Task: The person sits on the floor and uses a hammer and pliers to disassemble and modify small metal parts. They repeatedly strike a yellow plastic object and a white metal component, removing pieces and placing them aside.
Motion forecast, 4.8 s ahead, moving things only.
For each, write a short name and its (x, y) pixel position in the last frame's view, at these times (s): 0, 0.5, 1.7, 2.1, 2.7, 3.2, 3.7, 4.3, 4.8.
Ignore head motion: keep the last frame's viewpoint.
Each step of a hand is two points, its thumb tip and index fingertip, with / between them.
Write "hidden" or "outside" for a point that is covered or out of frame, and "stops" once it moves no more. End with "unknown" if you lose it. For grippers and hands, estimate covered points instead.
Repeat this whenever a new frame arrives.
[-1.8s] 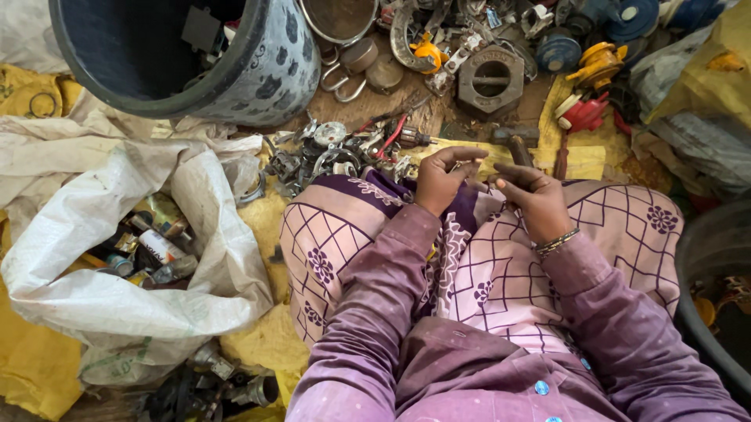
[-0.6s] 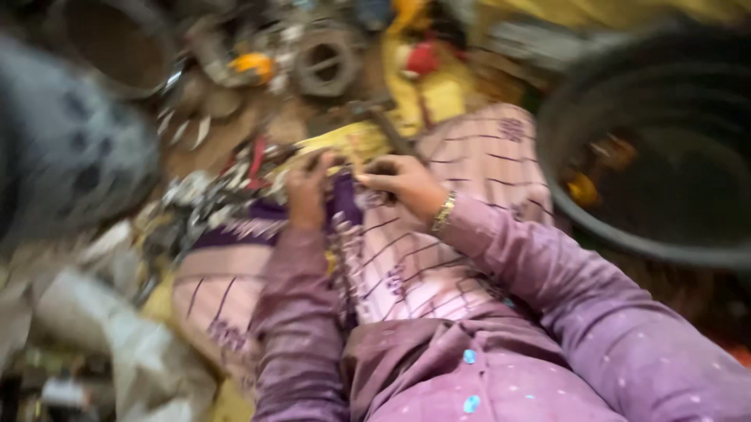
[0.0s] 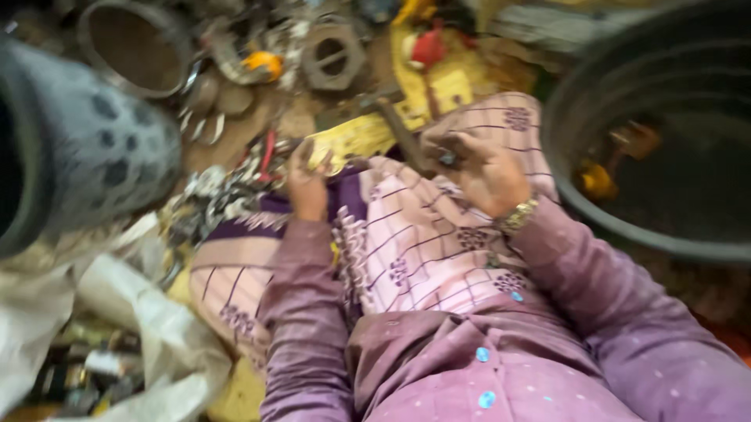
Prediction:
thin brass ring: (319, 158) (343, 151) (338, 139) (324, 146) hidden hidden hidden hidden hidden
small copper strip: (420, 125) (466, 108) (379, 50) (419, 124) (409, 130) hidden hidden hidden hidden
left hand: (325, 163)/(309, 139) (341, 155)/(332, 131) (339, 138)/(332, 120) (328, 143)/(323, 114) (93, 344)/(66, 349) (163, 124)/(158, 112) (237, 120)/(241, 117) (268, 103)/(275, 103) (289, 106)/(297, 109)
right hand: (464, 135)/(438, 138) (474, 129)/(448, 130) (385, 83)/(386, 78) (423, 136)/(414, 127) (413, 131)/(413, 137) (413, 149)/(410, 151) (397, 142)/(394, 138) outside outside

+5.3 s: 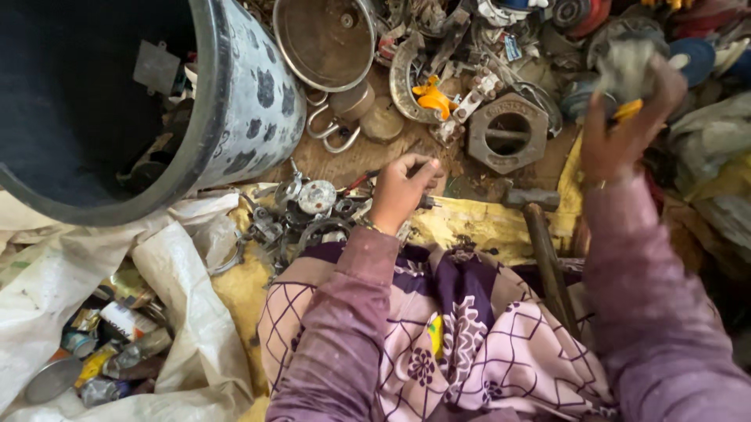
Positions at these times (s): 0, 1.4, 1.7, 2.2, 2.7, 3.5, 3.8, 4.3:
white ceramic electrical component: (625, 68) (518, 207) (513, 209) (501, 217) (449, 171) (436, 195) (447, 193) (446, 200)
red-handled screwdriver: (580, 237) (580, 237) (580, 237) (580, 237) (580, 237) (553, 255) (495, 284) (505, 293)
left hand: (435, 164)/(437, 167) (493, 228)/(494, 204) (494, 228)/(496, 199) (499, 244)/(502, 193) (429, 172)/(440, 156) (426, 156)/(446, 151) (452, 165)/(451, 170) (455, 170)/(449, 175)
right hand: (592, 96)/(639, 67) (549, 216)/(519, 194) (535, 214)/(513, 198) (525, 225)/(504, 210) (573, 210)/(594, 208) (574, 303)/(558, 283) (528, 334)/(504, 324) (540, 330)/(518, 338)

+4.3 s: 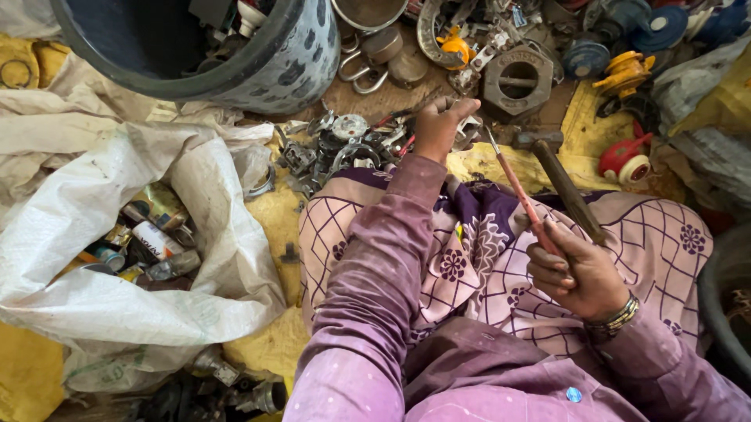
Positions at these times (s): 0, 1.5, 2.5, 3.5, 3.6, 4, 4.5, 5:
white ceramic electrical component: (466, 129) (468, 122) (463, 123) (444, 135) (445, 137) (447, 138) (427, 106) (416, 110)
red-handled screwdriver: (522, 197) (517, 190) (521, 189) (541, 186) (545, 187) (559, 181) (569, 179) (691, 162)
left hand: (475, 100)/(468, 108) (478, 112)/(478, 115) (455, 91)/(478, 94) (430, 112)/(500, 63) (430, 114)/(507, 66) (433, 115)/(507, 70) (385, 84)/(422, 82) (388, 82)/(415, 87)
right hand: (553, 225)/(535, 232) (532, 235)/(537, 209) (540, 244)/(524, 213) (556, 234)/(531, 222) (558, 230)/(535, 219) (569, 224)/(552, 216) (572, 230)/(574, 197) (681, 207)/(703, 175)

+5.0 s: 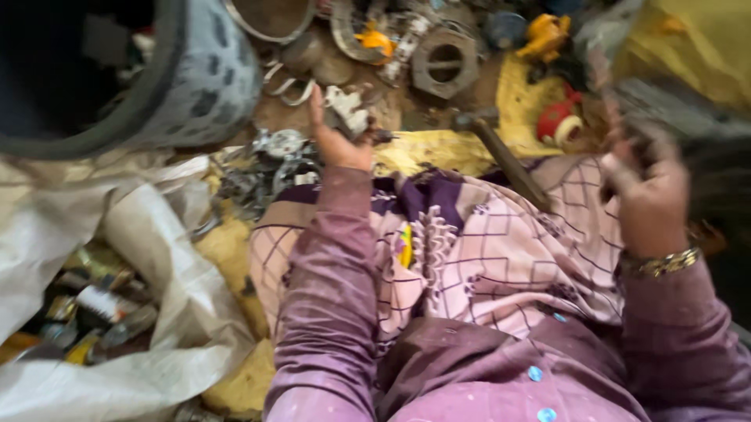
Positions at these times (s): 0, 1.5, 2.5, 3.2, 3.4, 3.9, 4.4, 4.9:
white ceramic electrical component: (346, 111) (391, 124) (435, 170) (440, 162) (439, 165) (430, 138) (411, 132) (403, 119)
red-handled screwdriver: (611, 115) (526, 156) (543, 175) hidden hidden hidden hidden (584, 110)
left hand: (310, 89)/(340, 88) (385, 90)/(400, 97) (464, 151)/(466, 157) (457, 131)/(463, 140) (456, 134)/(464, 139) (425, 110)/(440, 118) (403, 98)/(419, 108) (382, 90)/(392, 97)
right hand: (610, 160)/(624, 126) (532, 187)/(539, 161) (450, 197)/(448, 197) (467, 166)/(472, 155) (466, 164)/(471, 152) (538, 155)/(554, 149) (537, 158)/(542, 157) (589, 174)/(581, 164)

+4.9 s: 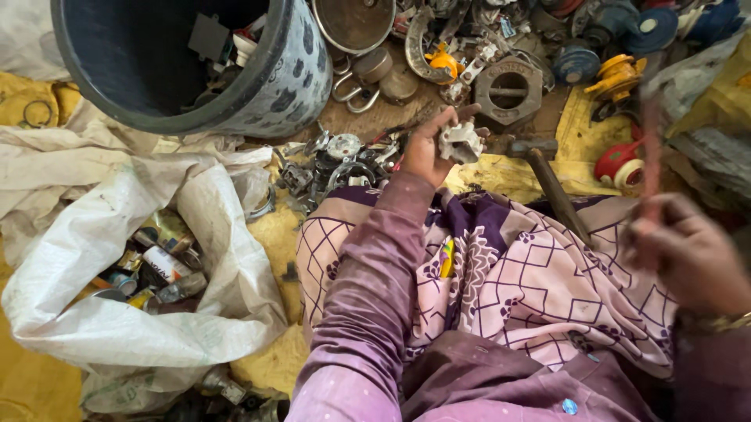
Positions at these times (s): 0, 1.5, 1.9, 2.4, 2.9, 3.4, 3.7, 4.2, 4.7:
white ceramic electrical component: (460, 142) (467, 175) (468, 180) (441, 148) (451, 154) (460, 173) (462, 175) (450, 164) (447, 164)
red-handled screwdriver: (651, 158) (539, 223) (525, 225) (542, 203) (525, 234) (524, 233) (527, 235) (547, 218) (541, 245)
left hand: (445, 112)/(453, 119) (471, 121)/(483, 139) (476, 122)/(473, 157) (412, 112)/(439, 121) (440, 105)/(474, 128) (452, 108)/(487, 161) (453, 110)/(489, 166) (428, 100)/(478, 150) (427, 100)/(475, 151)
right hand: (647, 224)/(640, 213) (566, 263)/(573, 248) (546, 264)/(556, 248) (570, 256)/(576, 237) (558, 276)/(561, 250) (557, 278)/(554, 249) (556, 276)/(554, 248) (583, 271)/(582, 242) (579, 294)/(578, 264)

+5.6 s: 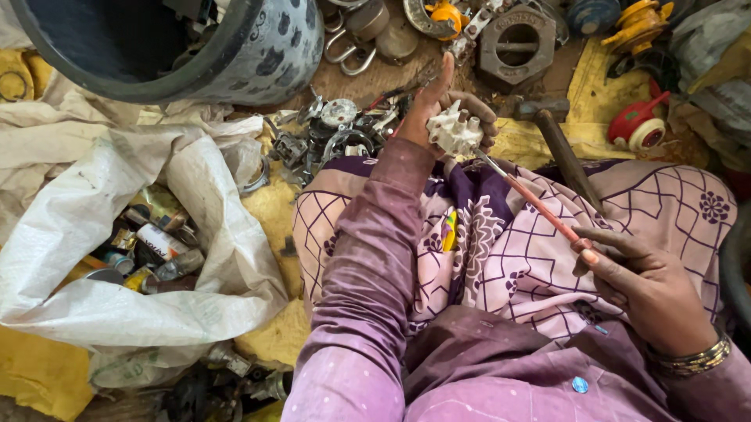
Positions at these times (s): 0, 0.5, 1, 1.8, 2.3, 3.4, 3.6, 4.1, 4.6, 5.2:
white ceramic electrical component: (454, 131) (453, 135) (459, 137) (459, 135) (461, 136) (468, 142) (466, 137) (475, 144) (473, 143) (482, 142)
red-handled screwdriver: (544, 211) (543, 211) (543, 214) (554, 217) (558, 218) (558, 224) (557, 221) (564, 214) (566, 211) (576, 242)
left hand: (440, 57)/(487, 118) (448, 67)/(482, 122) (464, 74)/(483, 131) (458, 74)/(484, 127) (462, 76)/(485, 127) (480, 82)/(494, 133) (472, 77)/(493, 125) (488, 112)/(506, 83) (481, 94)/(505, 103) (492, 84)/(507, 135)
right hand: (594, 259)/(578, 237) (595, 258)/(574, 234) (587, 259)/(574, 238) (594, 264)/(590, 235) (595, 264)/(594, 230) (621, 254)/(586, 239) (613, 258)/(583, 249) (615, 261)/(604, 234) (609, 257)/(607, 233) (626, 253)/(597, 234)

